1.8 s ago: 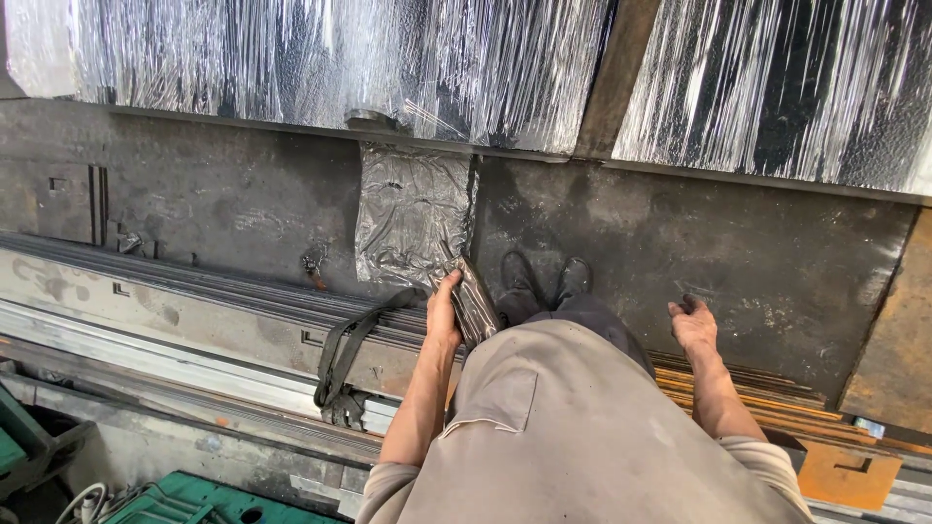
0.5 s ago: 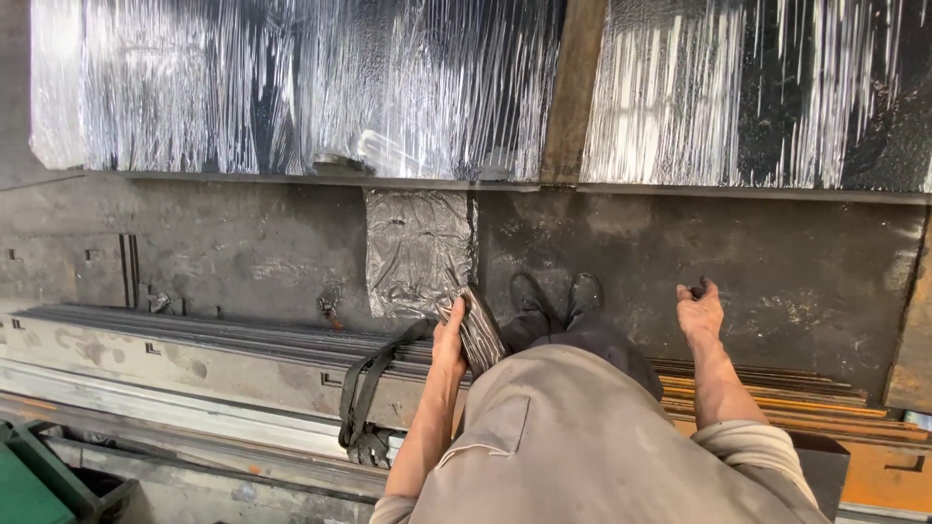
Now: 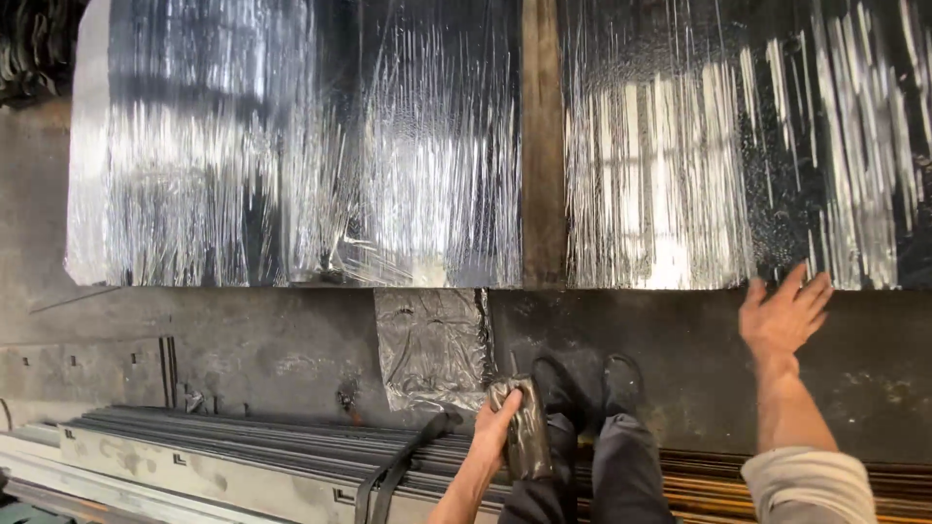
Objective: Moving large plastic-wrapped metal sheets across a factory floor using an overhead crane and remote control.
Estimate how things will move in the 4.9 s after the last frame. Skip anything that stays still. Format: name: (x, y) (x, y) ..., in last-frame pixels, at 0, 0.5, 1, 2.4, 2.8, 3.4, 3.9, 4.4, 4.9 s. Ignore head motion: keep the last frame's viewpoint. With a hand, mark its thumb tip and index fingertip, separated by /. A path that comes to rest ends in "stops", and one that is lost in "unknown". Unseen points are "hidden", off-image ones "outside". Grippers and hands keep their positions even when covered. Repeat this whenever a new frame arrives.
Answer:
plastic-covered crane remote control: (523, 428) (563, 308) (571, 297) (583, 296) (580, 286) (594, 284) (595, 326) (556, 382) outside
left hand: (515, 395)/(515, 389) (559, 281)/(557, 276) (573, 281)/(567, 272) (579, 288)/(571, 276) (579, 282)/(568, 270) (594, 273)/(586, 262) (596, 316)/(589, 305) (554, 370)/(548, 358) outside/(369, 519)
right hand: (753, 283)/(803, 267) (746, 246)/(797, 238) (741, 256)/(790, 248) (750, 249)/(803, 241) (766, 255)/(813, 245) (781, 238)/(827, 225) (766, 246)/(805, 235) (738, 287)/(774, 267) (559, 342)/(574, 320)

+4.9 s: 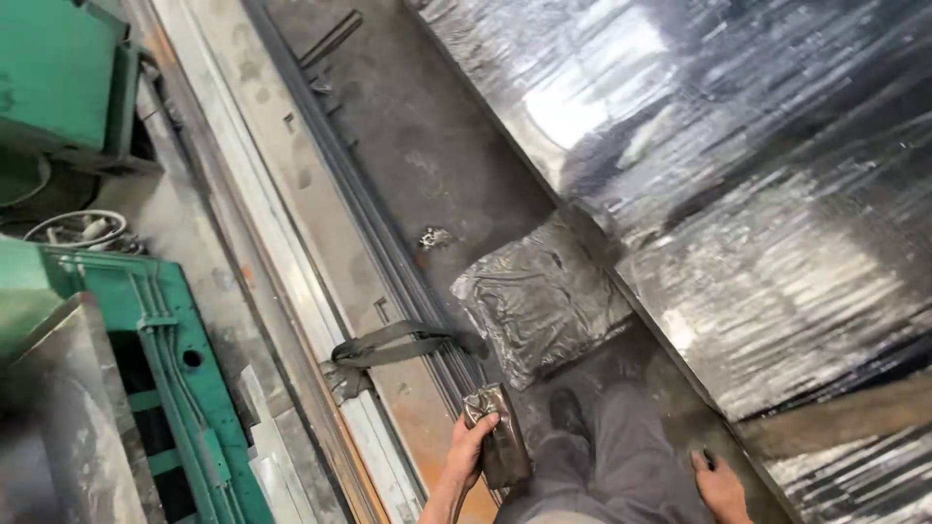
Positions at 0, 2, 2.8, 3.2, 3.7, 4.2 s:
plastic-covered crane remote control: (498, 434) hidden outside outside outside outside
right hand: (695, 454)/(713, 452) outside outside outside outside outside

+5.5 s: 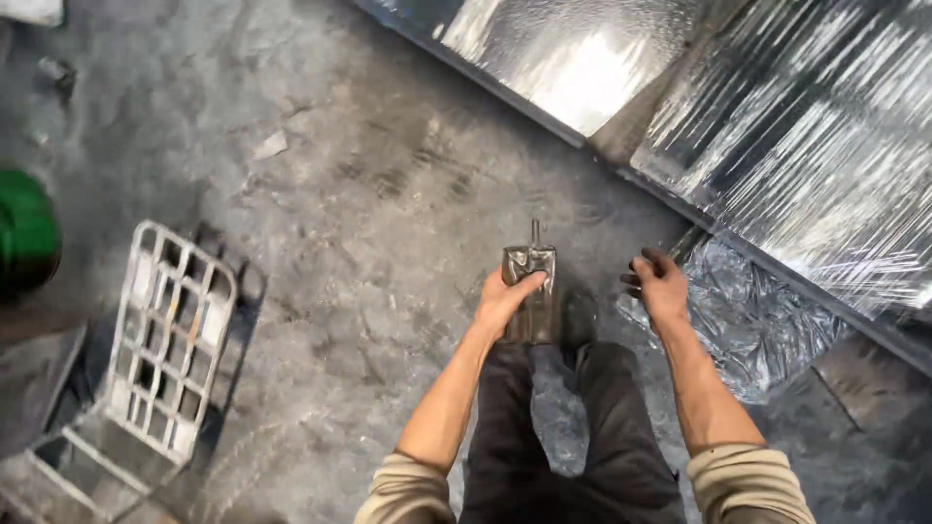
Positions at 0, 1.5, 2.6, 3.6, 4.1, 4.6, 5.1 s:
plastic-covered crane remote control: (530, 294) (637, 210) (493, 362) (537, 503) (519, 498) stops
large plastic-wrapped metal sheet: (728, 109) (728, 109) (728, 109) (728, 109) (728, 109) (728, 67) (713, 68)
brown lifting sling: (655, 99) (684, 148) (753, 61) stops
left hand: (542, 273)/(539, 263) (633, 225)/(632, 193) (512, 331)/(517, 330) (562, 482)/(562, 462) (535, 471)/(536, 453) (537, 474)/(538, 463) (538, 472)/(540, 461)
right hand: (639, 256)/(644, 246) (674, 206)/(680, 209) (626, 417)/(635, 416) outside/(692, 522) (680, 517)/(683, 510) (675, 518)/(678, 511) outside/(683, 521)

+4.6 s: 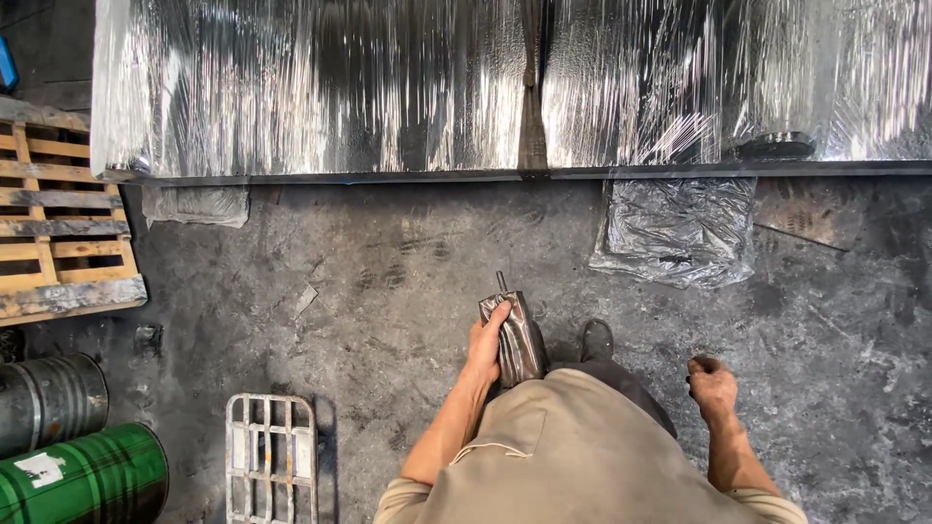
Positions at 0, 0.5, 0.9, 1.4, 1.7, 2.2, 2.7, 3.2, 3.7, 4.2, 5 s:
plastic-covered crane remote control: (514, 338) (517, 341) (518, 340) (534, 342) (629, 311) outside outside outside outside outside outside
large plastic-wrapped metal sheet: (510, 87) (505, 92) (464, 96) (466, 77) (582, 4) outside outside outside outside outside outside
left hand: (505, 306)/(512, 311) (508, 308)/(514, 311) (511, 306)/(517, 309) (534, 306)/(538, 308) (643, 274)/(641, 279) outside outside outside outside outside outside
right hand: (691, 361)/(695, 360) (693, 361)/(698, 359) (697, 362)/(698, 361) (727, 372)/(730, 368) (836, 413)/(835, 411) outside outside outside outside outside outside

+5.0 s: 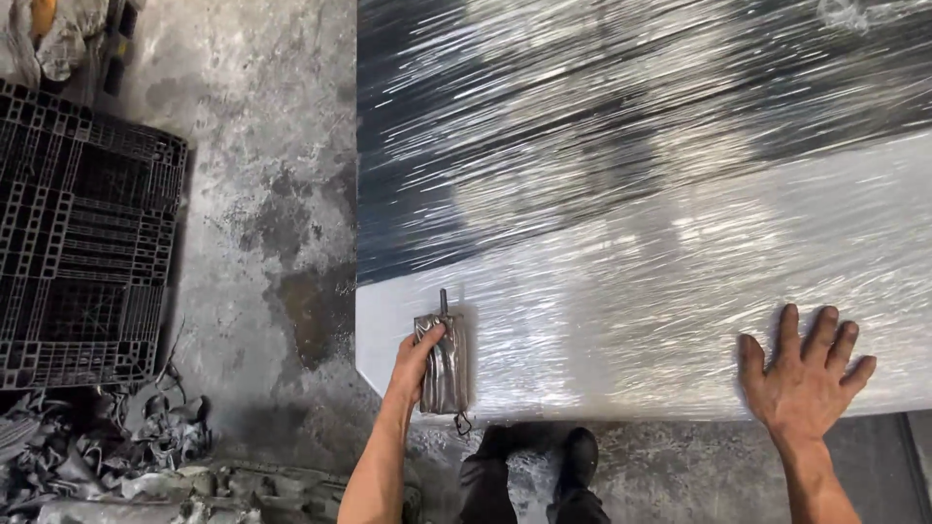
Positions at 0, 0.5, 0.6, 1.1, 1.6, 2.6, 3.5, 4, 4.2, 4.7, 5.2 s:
plastic-covered crane remote control: (443, 362) (454, 355) (453, 352) (545, 380) (507, 378) (402, 366) (497, 308) (473, 309) (468, 310) (463, 305) (460, 304)
large plastic-wrapped metal sheet: (641, 211) (648, 213) (650, 201) (720, 203) (799, 178) (846, 155) (700, 172) (713, 174) (717, 172) (719, 182) (703, 202)
left hand: (440, 327)/(447, 330) (448, 317)/(455, 321) (448, 316)/(455, 319) (543, 341)/(545, 344) (489, 330)/(504, 337) (380, 333)/(399, 332) (451, 281)/(486, 267) (424, 273)/(468, 266) (417, 270)/(462, 260) (415, 268)/(456, 258) (412, 274)/(453, 263)
right hand: (745, 341)/(791, 314) (775, 336)/(824, 311) (774, 334)/(821, 313) (798, 341)/(850, 305) (726, 328)/(730, 306) (629, 313)/(644, 306) (580, 283)/(581, 277) (676, 303)/(661, 272) (668, 301)/(655, 272) (653, 302)/(641, 274) (646, 308)/(633, 281)

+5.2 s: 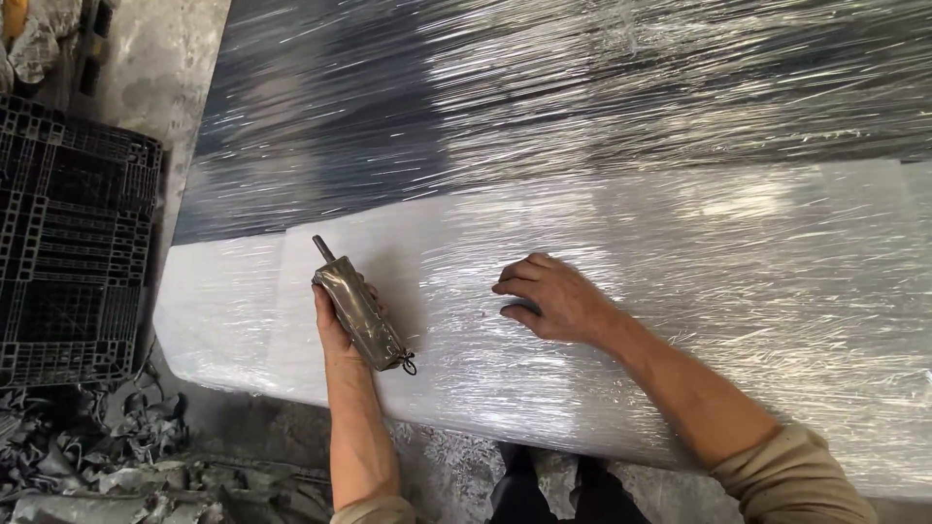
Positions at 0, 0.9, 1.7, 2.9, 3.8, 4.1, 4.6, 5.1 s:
plastic-covered crane remote control: (360, 313) (363, 291) (333, 288) (267, 272) (301, 203) (300, 163) (308, 49) outside
large plastic-wrapped metal sheet: (553, 226) (500, 274) (444, 277) (409, 203) (354, 184) (398, 119) (391, 11) outside
left hand: (312, 287)/(355, 276) (358, 294)/(355, 275) (330, 306)/(311, 269) (260, 283)/(261, 263) (304, 221)/(303, 190) (299, 183)/(301, 157) (306, 62)/(308, 44) outside
right hand: (504, 319)/(498, 295) (471, 330)/(460, 310) (413, 316)/(408, 295) (337, 296)/(339, 275) (314, 260)/(304, 199) (307, 211)/(299, 158) (306, 85)/(312, 38) outside

